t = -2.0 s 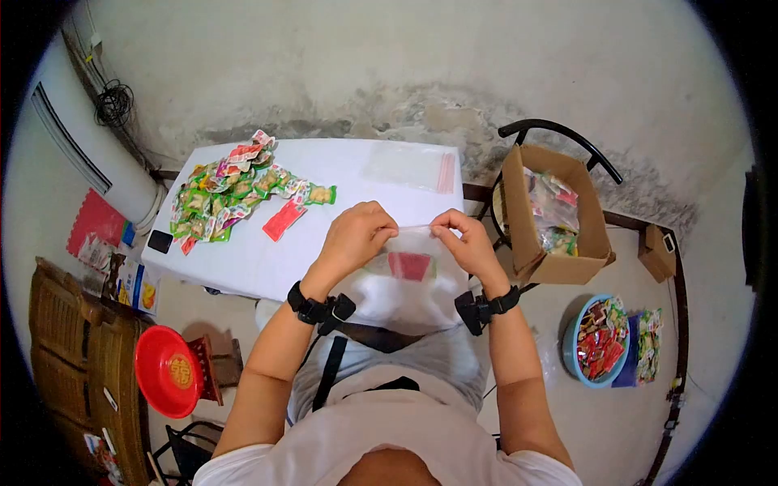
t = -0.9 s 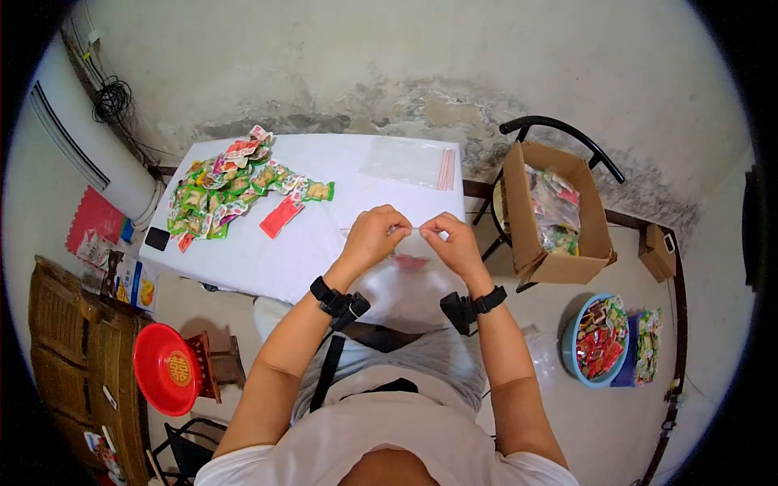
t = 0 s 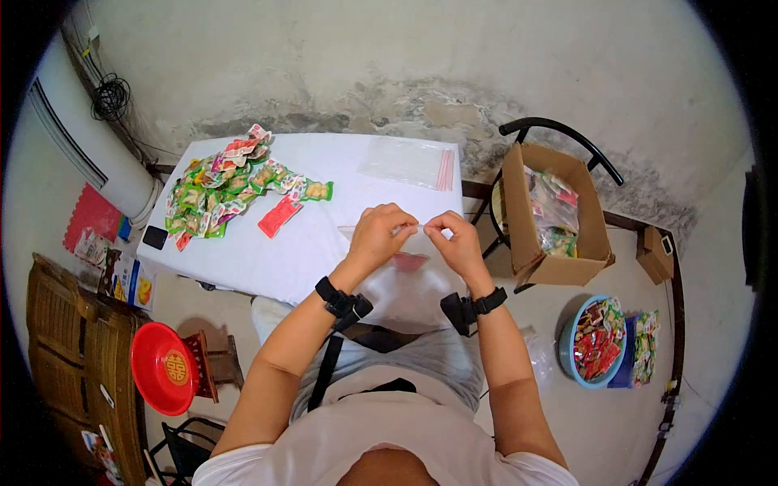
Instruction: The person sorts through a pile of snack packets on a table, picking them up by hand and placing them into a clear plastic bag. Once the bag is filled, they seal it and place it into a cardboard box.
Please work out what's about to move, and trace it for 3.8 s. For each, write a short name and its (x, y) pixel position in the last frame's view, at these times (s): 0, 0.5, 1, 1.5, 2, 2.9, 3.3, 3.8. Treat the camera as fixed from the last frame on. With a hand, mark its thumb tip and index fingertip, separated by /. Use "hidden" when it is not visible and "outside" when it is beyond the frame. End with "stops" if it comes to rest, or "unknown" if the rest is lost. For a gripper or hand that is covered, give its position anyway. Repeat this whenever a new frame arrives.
clear zip bag filled with snacks: (407, 264) (406, 264) (407, 262) (405, 261) (402, 262) (400, 261) (396, 260) (389, 260)
left hand: (412, 226)/(411, 224) (411, 227)/(410, 225) (405, 225)/(404, 224) (397, 223)/(396, 223) (394, 222)/(393, 220) (384, 220)/(383, 219) (374, 220)/(373, 219) (357, 220)/(356, 219)
right hand: (428, 227)/(430, 225) (430, 227)/(431, 225) (426, 224)/(430, 221) (419, 225)/(420, 222) (414, 223)/(416, 221) (409, 221)/(411, 221) (405, 222)/(407, 222) (403, 223)/(404, 222)

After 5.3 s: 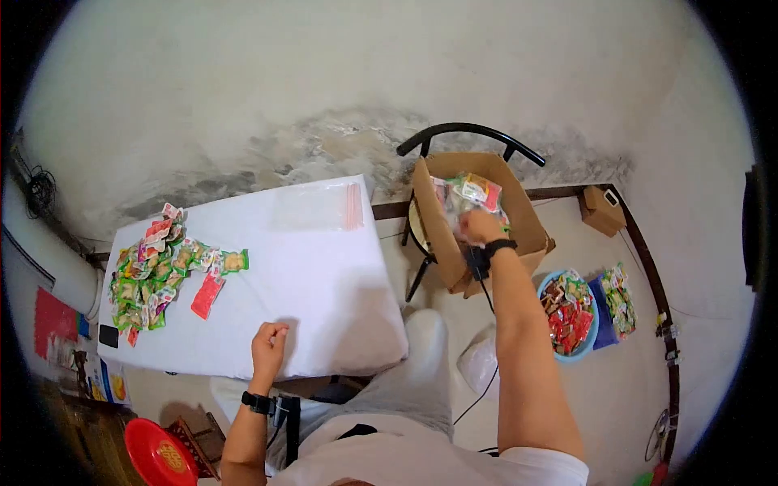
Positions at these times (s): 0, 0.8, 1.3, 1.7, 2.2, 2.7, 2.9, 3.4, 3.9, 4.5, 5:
clear zip bag: (316, 208) (316, 208) (316, 208) (316, 208) (316, 208) (312, 208) (300, 210) (287, 288) (283, 292) (280, 303) (279, 307)
left hand: (282, 328)/(284, 325) (289, 346)/(290, 343) (241, 338)/(240, 335) (242, 336)/(229, 323) (241, 336)/(229, 324) (241, 337)/(229, 324) (240, 337)/(229, 324) (285, 337)/(274, 322) (270, 330)/(274, 329) (270, 333)/(274, 335) (272, 338)/(275, 339)
right hand: (468, 224)/(465, 223) (470, 244)/(473, 244) (323, 276)/(326, 272) (323, 248)/(325, 229) (343, 230)/(345, 230) (340, 226)/(341, 223) (324, 229)/(328, 226) (282, 305)/(288, 302) (282, 340)/(283, 330) (281, 336)/(284, 331) (293, 332)/(293, 328)

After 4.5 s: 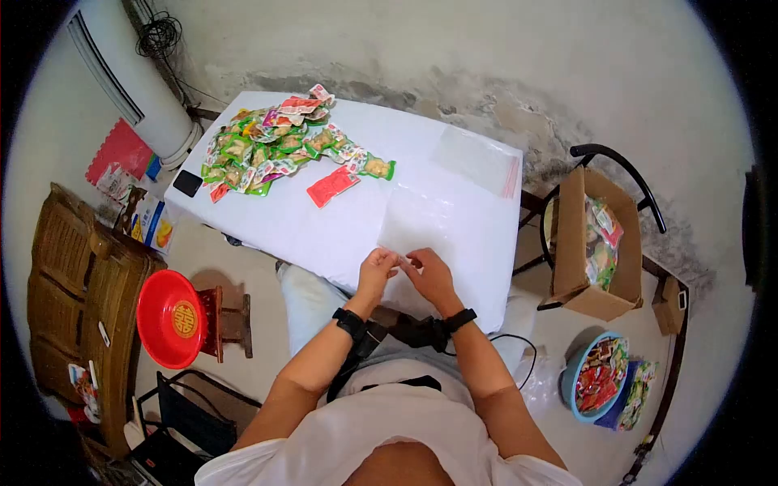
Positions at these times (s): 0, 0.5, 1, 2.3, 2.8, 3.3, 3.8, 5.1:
clear zip bag: (417, 227) (413, 231) (451, 188) (439, 203) (440, 206) (434, 206) (421, 210) (433, 213)
left hand: (394, 251)/(395, 255) (392, 257)/(393, 259) (402, 220)/(397, 223) (173, 143)/(190, 135) (241, 199)/(244, 198) unknown
right hand: (407, 259)/(411, 255) (419, 260)/(421, 257) (468, 222)/(468, 214) (440, 249)/(440, 239) (442, 249)/(442, 239) (442, 250)/(441, 242) stops

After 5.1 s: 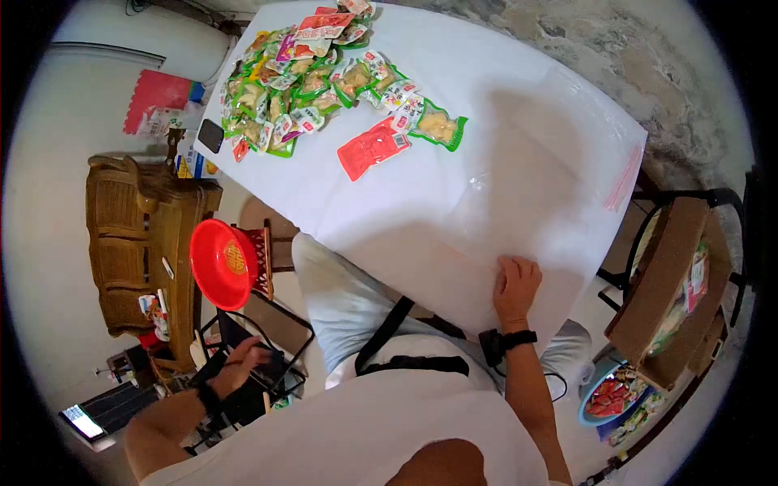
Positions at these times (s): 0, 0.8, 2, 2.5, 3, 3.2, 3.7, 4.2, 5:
clear zip bag: (508, 209) (508, 206) (493, 195) (499, 195) (506, 197) (502, 200) (492, 209) (488, 211) (501, 216)
green snack packet: (432, 123) (432, 123) (432, 123) (441, 129) (446, 138) (426, 168) (390, 195) (384, 197) (440, 278)
left hand: (251, 349)/(264, 353) (227, 320)/(234, 331) outside (440, 139)/(448, 108) (446, 145)/(447, 128) (416, 143)/(422, 137) (410, 224)/(389, 185) (368, 215)/(381, 197) (419, 275)/(431, 273)
right hand: (501, 269)/(502, 257) (504, 270)/(503, 258) (505, 264)/(505, 253) (505, 266)/(504, 256) (502, 265)/(505, 257) (500, 262)/(504, 257) (499, 263)/(502, 260) (485, 251)/(487, 248) (488, 258)/(489, 253)

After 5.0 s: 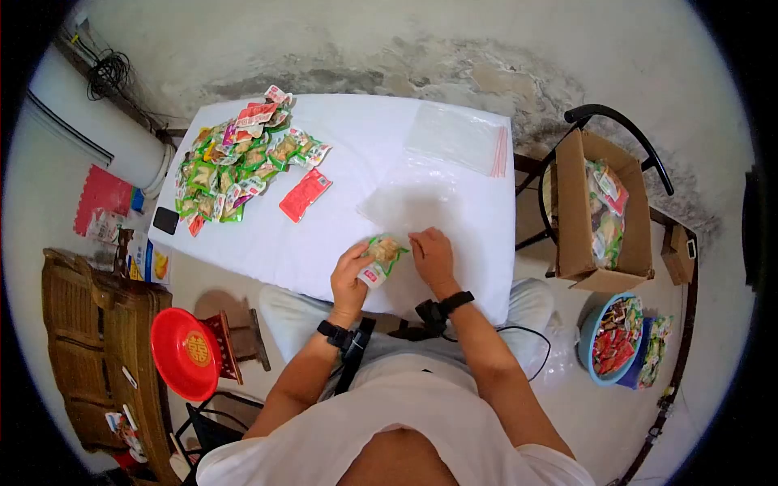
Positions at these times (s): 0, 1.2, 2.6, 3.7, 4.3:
clear zip bag: (410, 203) (409, 210) (386, 211) (396, 211) (395, 205)
green snack packet: (381, 259) (408, 251) (397, 228) (409, 210) (407, 186)
left hand: (365, 266)/(372, 255) (396, 271)/(394, 245) (397, 275)/(395, 250) (401, 278)/(404, 253) (400, 259)/(404, 239)
right hand: (414, 238)/(413, 235) (411, 263)/(410, 253) (417, 246)/(415, 248) (412, 226)/(402, 221) (424, 243)/(430, 222)

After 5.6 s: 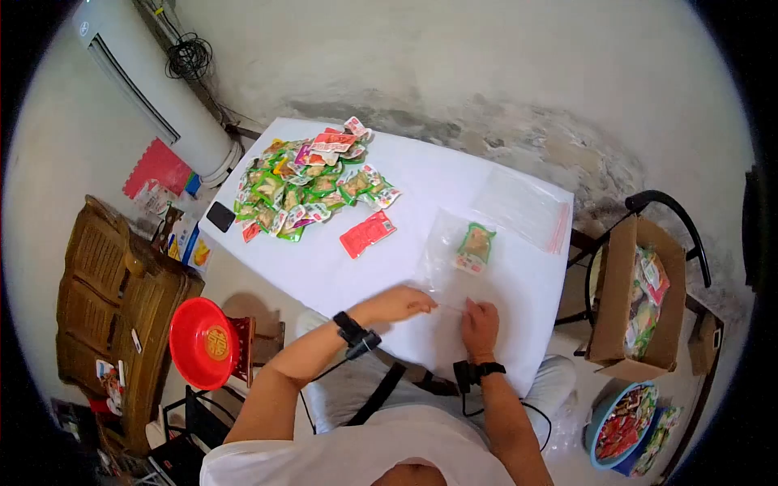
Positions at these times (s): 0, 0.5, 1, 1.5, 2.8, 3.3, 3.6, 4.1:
red snack packet: (367, 233) (373, 229) (372, 234) (369, 245) (426, 331) (423, 340) (429, 335) (431, 285)
left hand: (424, 304)/(433, 299) (370, 244)/(362, 220) (366, 252)/(353, 233) (358, 250)/(356, 246) (402, 334)/(402, 309) (406, 342)/(405, 336) (411, 335)/(415, 336) (419, 300)/(424, 296)

